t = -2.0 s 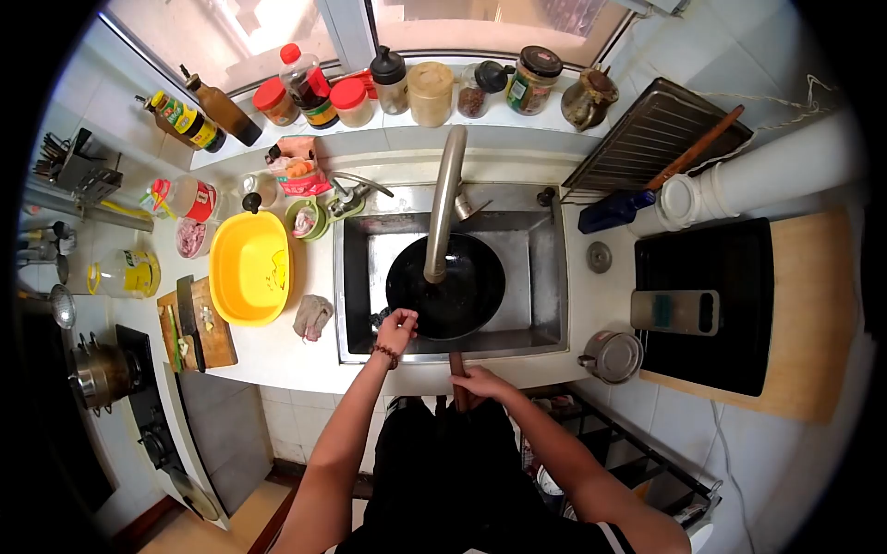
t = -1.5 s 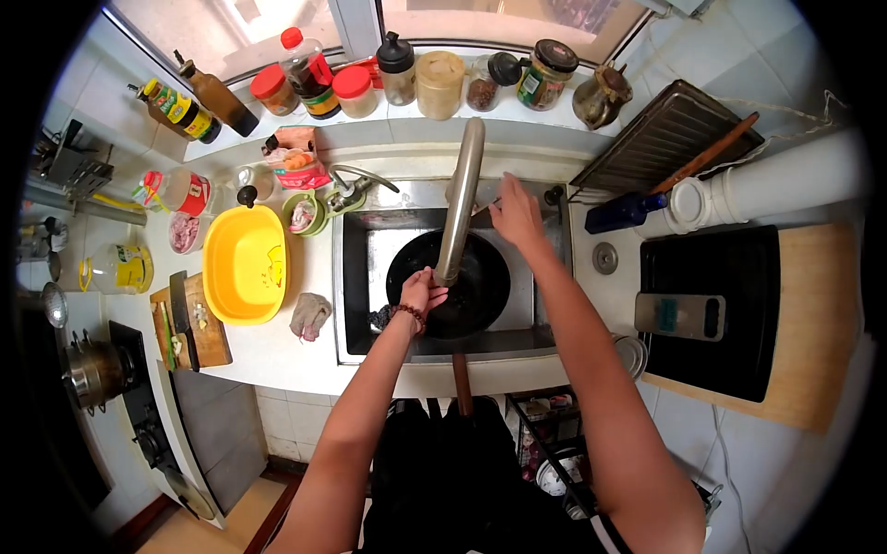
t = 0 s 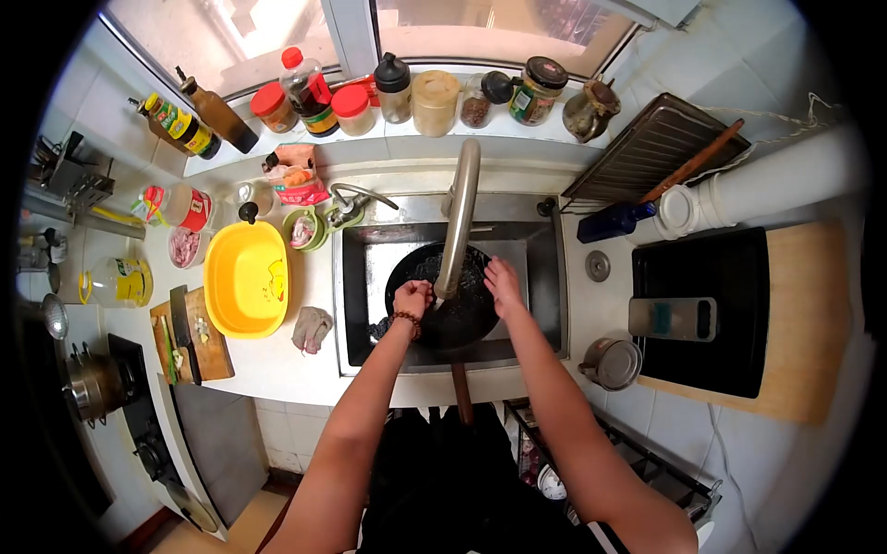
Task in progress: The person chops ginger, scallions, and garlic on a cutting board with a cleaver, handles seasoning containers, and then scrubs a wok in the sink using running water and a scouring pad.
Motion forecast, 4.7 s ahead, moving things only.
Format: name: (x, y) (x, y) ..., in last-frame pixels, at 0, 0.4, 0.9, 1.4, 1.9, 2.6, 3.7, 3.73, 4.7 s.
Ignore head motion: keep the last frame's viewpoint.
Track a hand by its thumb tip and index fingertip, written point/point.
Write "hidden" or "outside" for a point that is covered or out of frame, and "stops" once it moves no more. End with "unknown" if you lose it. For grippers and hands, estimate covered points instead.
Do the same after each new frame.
black wok with wooden handle: (443, 295) (443, 295) (443, 295) (443, 295) (446, 296) (454, 293) (549, 289) (550, 290) (524, 294)
left hand: (426, 278)/(429, 282) (424, 279)/(428, 285) (418, 285)/(421, 288) (411, 292)/(418, 293) (441, 346)/(440, 353) (464, 402)/(459, 393) (545, 408)/(553, 405) (545, 409)/(554, 406) (519, 409)/(524, 408)
right hand: (493, 253)/(493, 254) (504, 251)/(501, 250) (495, 242)/(490, 239) (493, 212)/(485, 212) (455, 385)/(465, 387) (455, 415)/(451, 409) (534, 416)/(546, 411) (534, 416)/(546, 412) (506, 414)/(515, 408)

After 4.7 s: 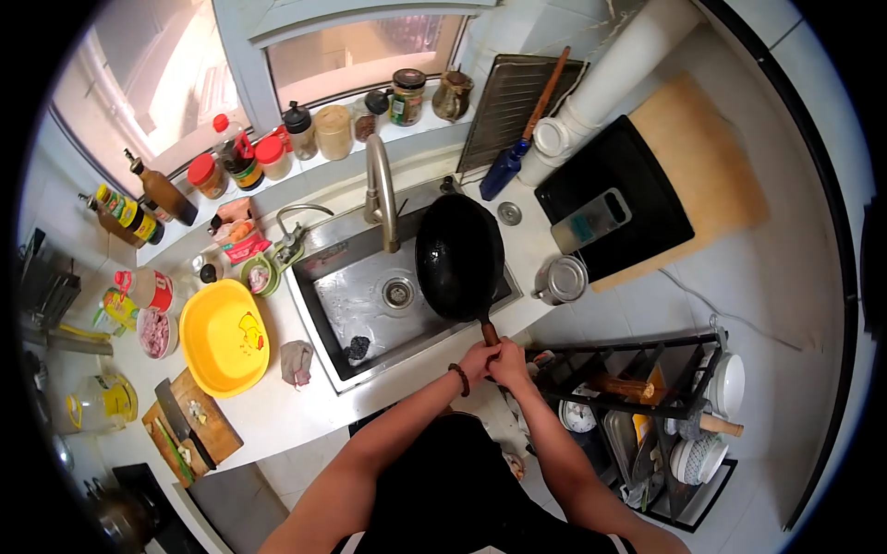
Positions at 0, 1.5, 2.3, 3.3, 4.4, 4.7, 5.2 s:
black wok with wooden handle: (459, 258) (394, 287) stops
steel wool scouring pad: (358, 348) (358, 348) (358, 348) (356, 344) (375, 295) (386, 269) (365, 316)
left hand: (499, 339)/(503, 339) (403, 303)/(401, 310) (381, 256)/(385, 269) (360, 350)/(350, 340) (365, 300)/(368, 303) (371, 323)/(357, 329) (364, 325)/(356, 322)
right hand: (491, 349)/(496, 341) (418, 213)/(417, 201) (388, 263)/(383, 265) (398, 196)/(405, 201) (372, 292)/(362, 281) (389, 265)/(381, 257) (369, 314)/(357, 309)

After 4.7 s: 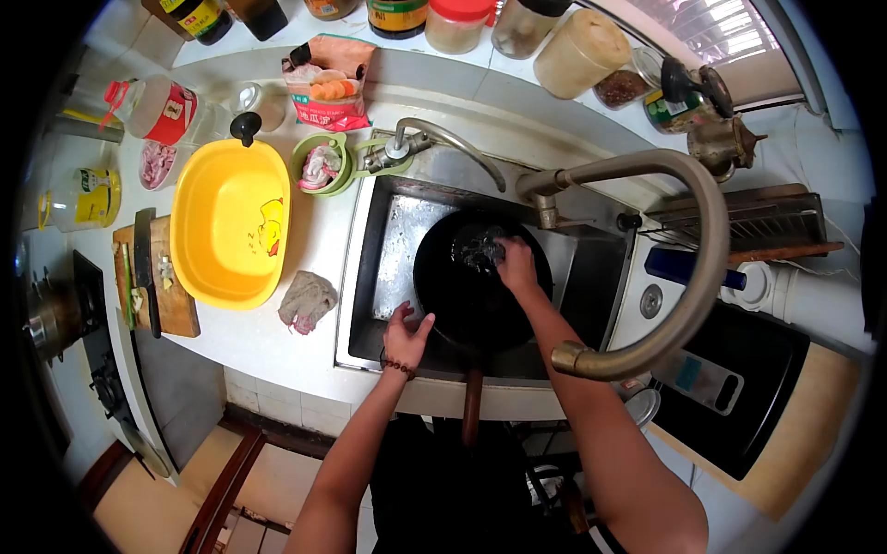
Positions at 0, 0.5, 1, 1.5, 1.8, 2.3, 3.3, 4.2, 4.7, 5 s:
black wok with wooden handle: (482, 280) (480, 280) (473, 279) (467, 278) (467, 278) (468, 278) (449, 279) (442, 273) stops
steel wool scouring pad: (491, 252) (427, 285) (418, 284) (425, 269) (435, 262) (443, 272) (473, 305) (399, 291) (390, 272) (409, 230)
left hand: (430, 313)/(408, 301) (418, 299)/(412, 285) (406, 295)/(396, 280) (402, 275)/(392, 256) (398, 261)/(395, 251) (395, 264)/(394, 253) (385, 352)/(380, 331) (377, 340)/(374, 328) stops
right hand: (499, 253)/(497, 236) (433, 289)/(424, 274) (422, 292)/(413, 279) (433, 280)/(424, 270) (450, 264)/(439, 252) (455, 278)/(448, 273) (482, 303)/(473, 294) (399, 300)/(393, 290) (389, 278)/(387, 269) (411, 219)/(417, 213)

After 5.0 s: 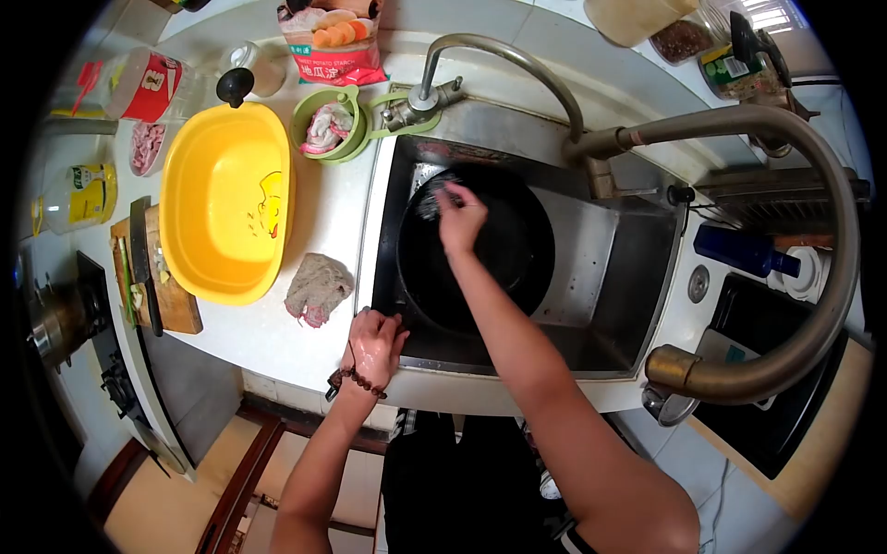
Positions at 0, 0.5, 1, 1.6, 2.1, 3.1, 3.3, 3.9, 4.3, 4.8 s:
black wok with wooden handle: (475, 249) (475, 250) (485, 253) (489, 255) (490, 259) (492, 260) (492, 257) (484, 257) stops
steel wool scouring pad: (437, 201) (499, 206) (479, 196) (473, 212) (488, 314) (505, 317) (526, 249) (513, 216) (460, 289) (420, 251)
right hand: (438, 189)/(445, 182) (501, 216)/(499, 211) (482, 206)/(479, 201) (481, 212)/(476, 205) (493, 322)/(489, 318) (517, 319)/(511, 316) (527, 253)/(526, 243) (517, 215)/(517, 210) (466, 293)/(463, 288) (422, 252)/(423, 253)

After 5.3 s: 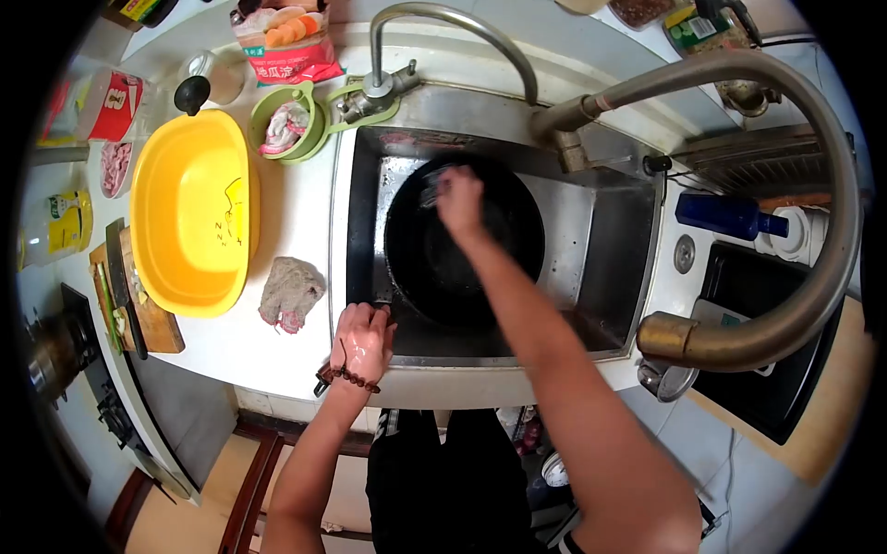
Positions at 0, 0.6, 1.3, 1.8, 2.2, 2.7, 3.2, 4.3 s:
black wok with wooden handle: (464, 241) (483, 248) (480, 246) (480, 246) (483, 251) (494, 255) (481, 254) (467, 252)
steel wool scouring pad: (437, 186) (580, 237) (566, 266) (505, 259) (554, 240) (618, 214) (603, 306) (641, 257)
left hand: (390, 323)/(387, 307) (416, 317)/(405, 288) (521, 226)/(531, 239) (492, 256)/(489, 252) (393, 324)/(375, 314) (416, 356)/(403, 357) (398, 374)/(388, 367) (421, 422)/(393, 414)
right hand: (446, 180)/(445, 177) (584, 242)/(604, 203) (570, 254)/(586, 213) (506, 259)/(511, 229) (606, 201)/(605, 177) (627, 204)/(630, 177) (607, 306)/(612, 282) (646, 256)/(656, 208)

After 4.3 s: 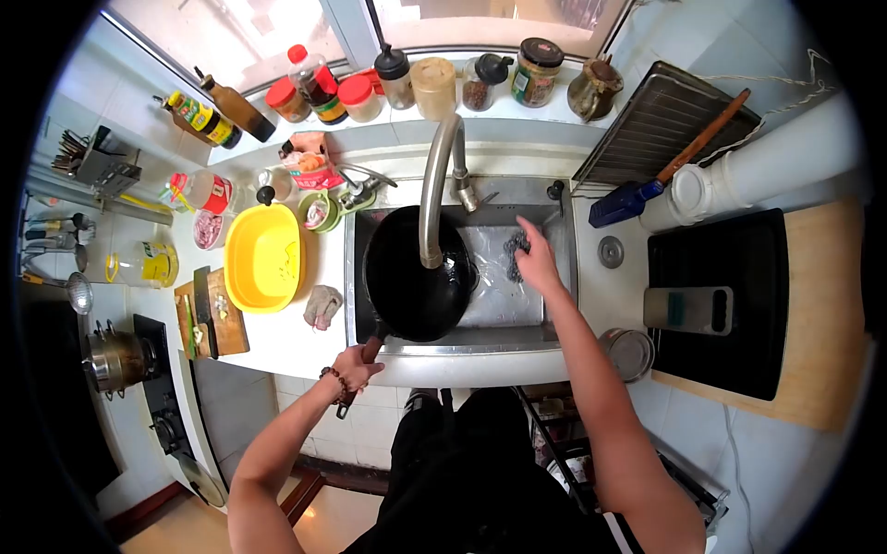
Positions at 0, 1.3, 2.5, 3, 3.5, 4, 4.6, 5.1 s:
black wok with wooden handle: (419, 273) (440, 274) (440, 274) (440, 274) (440, 274) (438, 276) (425, 277) (428, 276)
steel wool scouring pad: (517, 251) (501, 240) (490, 229) (482, 251) (468, 258) (457, 264) (379, 275) (401, 244)
left hand: (383, 364)/(370, 363) (428, 291)/(429, 306) (448, 244)/(451, 252) (443, 243)/(439, 264) (405, 278)/(401, 278) (412, 359)/(394, 348) (373, 342)/(357, 345) (372, 340)/(357, 340)
right hand: (520, 249)/(519, 216) (500, 231)/(505, 199) (494, 225)/(496, 194) (485, 239)/(494, 210) (490, 213)/(493, 203) (463, 268)/(459, 251) (377, 266)/(379, 258) (400, 237)/(405, 232)

